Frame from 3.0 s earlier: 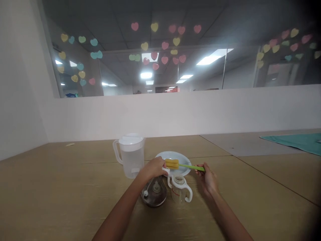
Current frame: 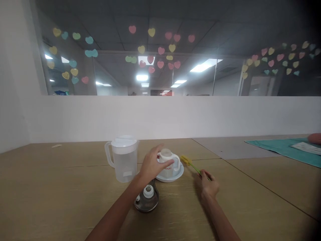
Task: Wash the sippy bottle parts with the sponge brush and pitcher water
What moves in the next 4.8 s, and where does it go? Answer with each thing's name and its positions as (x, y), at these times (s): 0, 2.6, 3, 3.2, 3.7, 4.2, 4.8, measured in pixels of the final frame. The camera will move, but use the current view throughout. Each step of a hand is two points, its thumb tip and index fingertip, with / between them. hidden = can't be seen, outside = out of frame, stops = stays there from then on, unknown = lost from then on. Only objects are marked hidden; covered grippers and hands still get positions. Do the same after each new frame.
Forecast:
yellow sponge brush with green handle: (194, 168) (187, 175) stops
clear sippy bottle with white handles: (168, 165) (175, 194) stops
thin wire straw brush: hidden hidden (168, 168) (168, 168) (167, 166) (170, 166) (176, 166)
sippy straw with white weighted ball: (140, 193) (140, 193) (140, 193) (140, 193) (144, 188) (161, 161) (160, 160)
left hand: (172, 160)/(165, 146) (178, 166)/(182, 150) (146, 177)/(147, 177) (148, 181)/(148, 179) (145, 175)/(148, 173) (161, 159)/(163, 159) (162, 160)/(164, 160)
right hand: (200, 170)/(204, 171) (189, 179)/(187, 178) (184, 161)/(183, 164) (182, 163)/(183, 164) (167, 161)/(168, 163) (210, 163)/(194, 164) (201, 170)/(187, 173)

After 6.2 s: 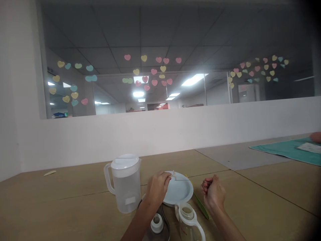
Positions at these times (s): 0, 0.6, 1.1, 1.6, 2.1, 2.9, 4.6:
thin wire straw brush: (188, 180) (187, 179) (187, 178) (187, 178) (183, 181) stops
sippy straw with white weighted ball: (170, 176) (170, 179) (169, 178) (170, 179) (170, 181) (168, 183) hidden
left hand: (169, 176)/(173, 175) (171, 178)/(175, 178) (171, 176)/(175, 175) (173, 177)/(177, 177) (175, 180)/(180, 179) (172, 184)/(178, 183) unknown
right hand: (216, 172)/(210, 180) (211, 173)/(206, 180) (210, 173)/(206, 181) (208, 171)/(203, 180) (193, 171)/(189, 180) (184, 175)/(187, 194) (203, 178)/(201, 191)

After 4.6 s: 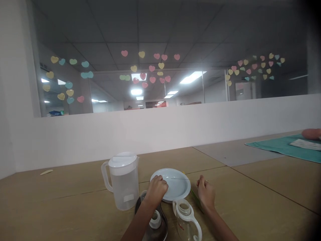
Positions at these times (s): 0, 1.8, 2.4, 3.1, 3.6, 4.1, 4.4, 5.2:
clear silicone nipple: (155, 215) hidden hidden (171, 178) (184, 171) (195, 166) (198, 181) (191, 191)
white screw collar ring: (155, 220) (155, 220) (155, 220) (177, 180) (192, 184) (197, 173) (198, 190) (189, 199)
thin wire straw brush: (181, 179) hidden (175, 187) (166, 185) stops
sippy straw with white weighted ball: hidden (175, 190) (184, 213) (184, 213) hidden hidden hidden hidden

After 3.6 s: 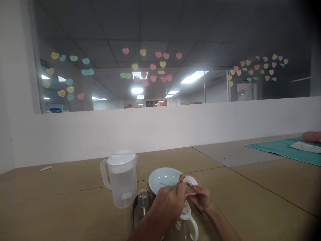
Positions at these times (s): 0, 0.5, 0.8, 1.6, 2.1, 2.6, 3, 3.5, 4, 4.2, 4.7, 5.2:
clear sippy bottle with white handles: (183, 224) (182, 223) (182, 220) (181, 221) (178, 219) (177, 219) (176, 217) (178, 218) (177, 219) (177, 220) (177, 219) (176, 217)
clear silicone nipple: (182, 171) (194, 166) (197, 182) (190, 191) (182, 196) (179, 193) stops
white screw collar ring: (190, 184) (195, 173) (197, 190) (187, 199) (180, 199) stops
clear dome bottle cap: (143, 198) (143, 198) (143, 198) (143, 198) (143, 198) (143, 198) (143, 198) (143, 198) (143, 198) (143, 198) (143, 198) (145, 192)
left hand: (185, 193)/(184, 194) (184, 201)/(186, 191) (186, 204)/(187, 199) (182, 201)/(182, 198) (181, 220)/(181, 188) (182, 220)/(176, 181) (182, 221)/(178, 184) (180, 218)/(179, 199) (179, 218)/(180, 191) (178, 219)/(178, 189) (178, 217)/(177, 186) (151, 199)/(154, 179)
right hand: (193, 186)/(182, 180) (191, 169)/(194, 169) (192, 184)/(194, 183) (183, 196)/(182, 191) (178, 199)/(177, 190) (180, 198)/(176, 190) (184, 196)/(179, 185) (187, 202)/(185, 192) (181, 199)/(181, 186) (179, 199)/(177, 185) (174, 199)/(176, 193) (174, 200)/(176, 192)

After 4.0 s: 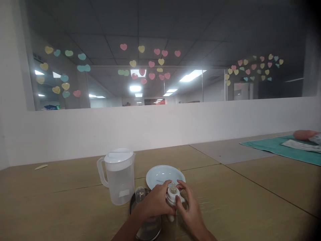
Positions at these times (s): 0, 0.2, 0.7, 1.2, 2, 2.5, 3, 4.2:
clear dome bottle cap: (140, 194) (140, 194) (140, 194) (143, 189) (174, 188) stops
left hand: (175, 213)/(177, 187) (175, 214)/(175, 185) (174, 212)/(174, 183) (149, 195)/(152, 176) (176, 191)/(178, 180) (174, 194)/(177, 185) (174, 195)/(176, 184) (174, 204)/(174, 184)
right hand: (178, 195)/(178, 183) (175, 195)/(174, 181) (171, 195)/(173, 189) (171, 196)/(173, 188) (172, 196)/(177, 181) (172, 195)/(174, 186) (170, 195)/(174, 188) (171, 198)/(174, 187)

